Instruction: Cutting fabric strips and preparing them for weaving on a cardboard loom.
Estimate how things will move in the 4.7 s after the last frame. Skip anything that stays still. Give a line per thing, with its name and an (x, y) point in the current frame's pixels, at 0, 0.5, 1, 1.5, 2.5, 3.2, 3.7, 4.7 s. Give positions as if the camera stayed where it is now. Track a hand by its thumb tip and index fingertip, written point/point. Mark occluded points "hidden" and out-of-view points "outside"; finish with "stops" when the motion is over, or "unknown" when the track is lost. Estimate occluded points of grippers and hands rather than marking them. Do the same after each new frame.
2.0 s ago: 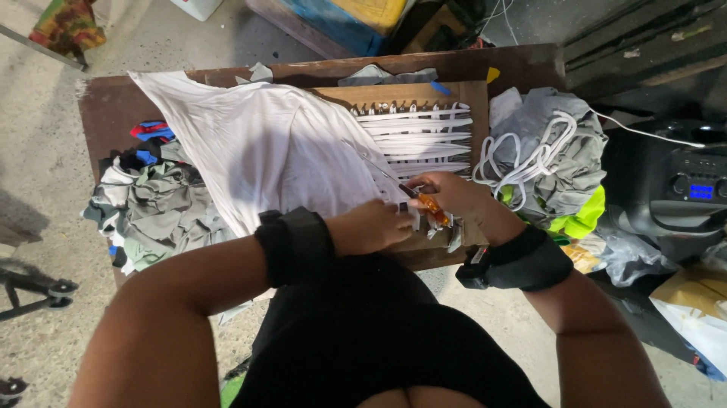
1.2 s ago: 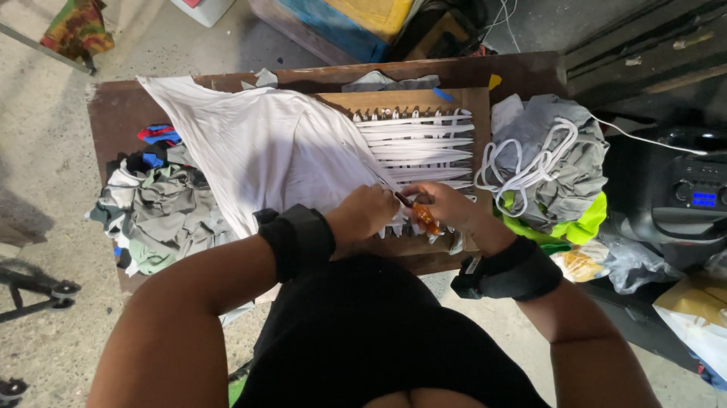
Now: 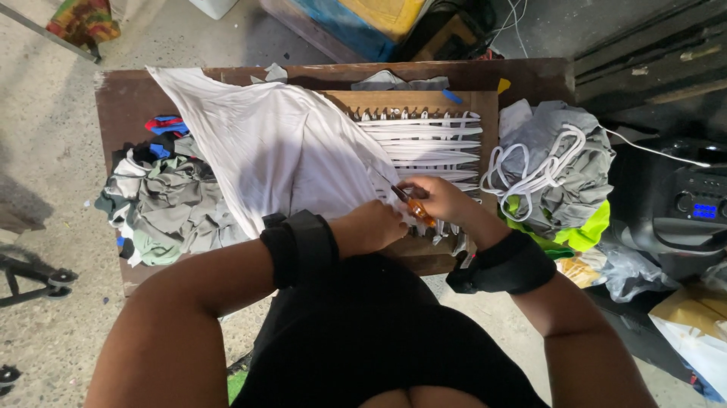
orange-handled scissors: (403, 196) (424, 166) (389, 165) (411, 153) (427, 143) (429, 195) (431, 200) (398, 176)
large white fabric piece: (284, 153) (296, 160) (297, 166) (309, 162) (302, 160) (285, 153) (282, 151) (277, 145)
left hand: (391, 238)/(391, 233) (250, 156)/(231, 143) (244, 198)/(249, 192) (291, 194)/(294, 168) (286, 197)/(287, 182) (357, 200)/(371, 180) (383, 184)/(381, 176) (383, 186)/(388, 176)
right hand: (404, 208)/(397, 195) (439, 195)/(438, 165) (411, 190)/(404, 161) (422, 177)/(426, 151) (431, 171)/(438, 145) (423, 211)/(422, 195) (431, 216)/(430, 209) (407, 190)/(412, 192)

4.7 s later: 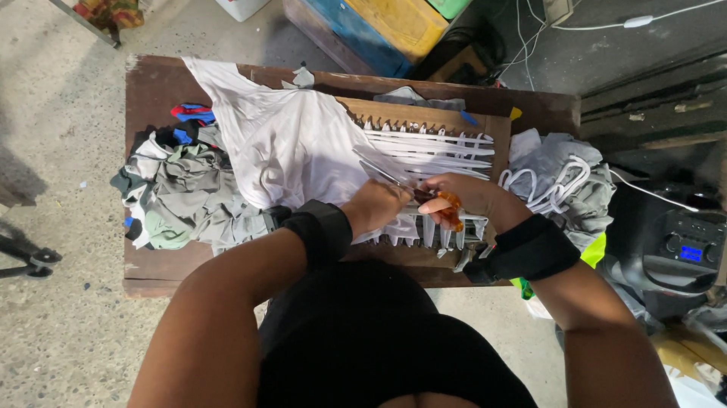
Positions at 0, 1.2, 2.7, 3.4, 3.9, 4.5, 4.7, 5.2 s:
orange-handled scissors: (415, 190) (416, 194) (403, 206) (389, 196) (381, 192) (369, 189) (362, 191) (401, 175)
large white fabric piece: (298, 147) (295, 147) (298, 156) (296, 157) (295, 156) (299, 162) (295, 165) (298, 190)
left hand: (396, 199)/(401, 189) (399, 199)/(393, 201) (394, 247)/(393, 242) (391, 252)/(387, 247) (391, 253)/(387, 249) (275, 200)/(288, 183) (264, 199)/(272, 185) (274, 260)/(285, 250)
right hand: (422, 205)/(426, 207) (424, 210)/(424, 209) (395, 215)/(393, 200) (376, 206)/(379, 187) (367, 203)/(370, 185) (390, 213)/(384, 180) (388, 213)/(376, 186) (422, 197)/(414, 168)

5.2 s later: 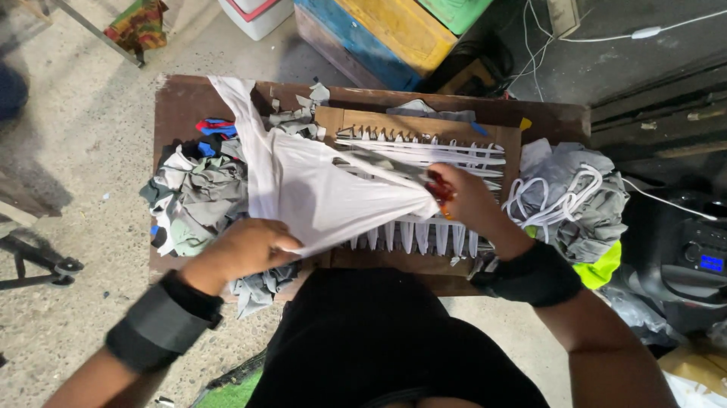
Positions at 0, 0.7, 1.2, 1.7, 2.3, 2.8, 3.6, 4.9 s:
orange-handled scissors: (415, 177) (451, 222) (439, 228) (418, 217) (407, 210) (404, 207) (397, 203) (405, 197)
large white fabric piece: (316, 190) (338, 209) (339, 210) (339, 212) (340, 214) (340, 214) (341, 216) (298, 176)
left hand: (292, 258)/(302, 248) (337, 188)/(352, 172) (365, 176)/(368, 170) (370, 181)/(375, 172) (376, 180)/(381, 171) (378, 179)/(382, 170) (383, 179)/(387, 168) (382, 213)/(383, 201)
right hand: (435, 198)/(427, 170) (464, 244)/(449, 221) (436, 249)/(432, 226) (422, 241)/(420, 219) (409, 234)/(407, 212) (405, 231)/(404, 211) (395, 225)/(395, 205) (407, 215)/(401, 198)

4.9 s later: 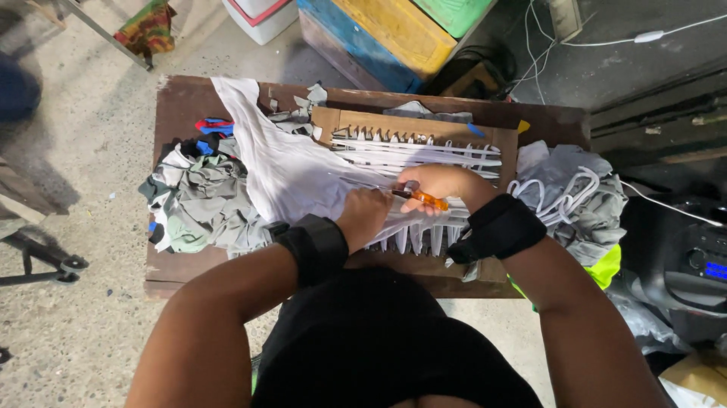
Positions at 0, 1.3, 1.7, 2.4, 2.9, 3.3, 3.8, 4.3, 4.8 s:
orange-handled scissors: (403, 194) (403, 199) (405, 209) (396, 214) (394, 212) (385, 204) (381, 200) stops
left hand: (381, 210)/(382, 198) (384, 218)/(385, 211) (381, 223)/(379, 219) (390, 230)/(383, 229) (387, 233)/(386, 231) (389, 237)/(393, 232) (359, 223)/(366, 205) (345, 212)/(343, 206) (350, 217)/(350, 205)
right hand: (405, 212)/(399, 195) (403, 216)/(396, 199) (403, 224)/(394, 205) (393, 225)/(383, 211) (388, 223)/(380, 206) (380, 217)/(372, 198) (377, 218)/(373, 196) stops

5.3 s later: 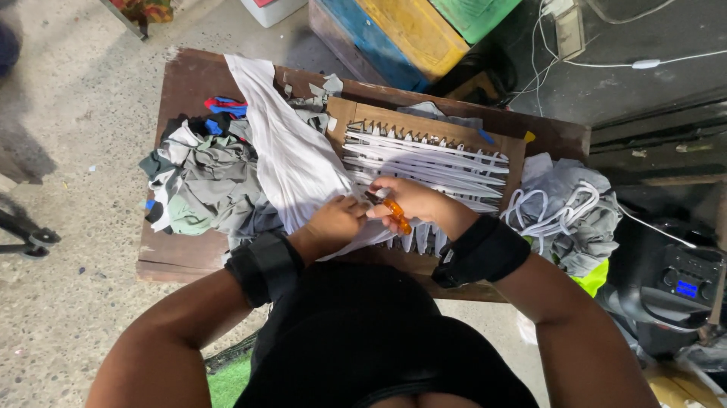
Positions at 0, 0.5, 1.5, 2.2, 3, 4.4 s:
orange-handled scissors: (378, 201) (375, 197) (416, 211) (456, 232) (517, 195) (438, 215)
large white fabric piece: (299, 164) (299, 166) (318, 209) (353, 218) (368, 199) (356, 204)
left hand: (354, 224)/(357, 217) (370, 229)/(373, 222) (318, 165)/(335, 156) (312, 164)/(321, 155) (305, 140)/(302, 120) (358, 144)/(358, 136)
right hand: (371, 215)/(368, 197) (362, 211)/(360, 191) (425, 221)/(411, 195) (473, 251)/(459, 233) (537, 217)/(535, 191) (437, 229)/(436, 215)

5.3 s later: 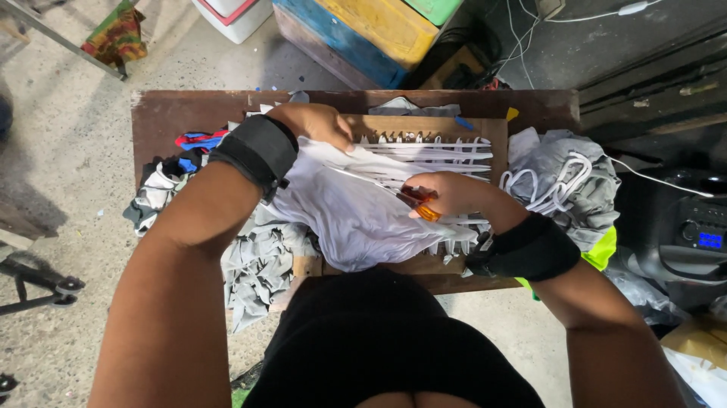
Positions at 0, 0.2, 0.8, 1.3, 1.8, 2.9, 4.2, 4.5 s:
orange-handled scissors: (402, 195) (398, 192) (390, 193) (393, 192) (398, 193) (388, 186) (369, 183) (363, 181)
large white fabric piece: (346, 204) (346, 205) (345, 204) (345, 208) (344, 208) (344, 211) (333, 204) (331, 205)
left hand: (351, 151)/(349, 147) (354, 148)/(352, 145) (356, 140)/(354, 137) (367, 143)/(369, 140) (364, 138)/(367, 134) (368, 141)/(368, 135) (317, 140)/(315, 139) (314, 138)/(313, 138)
right hand: (411, 221)/(403, 196) (409, 220)/(401, 193) (403, 219)/(392, 191) (403, 216)/(391, 189) (402, 211)/(390, 190) (393, 207)/(382, 187) (385, 212)/(373, 182) (384, 209)/(366, 182)

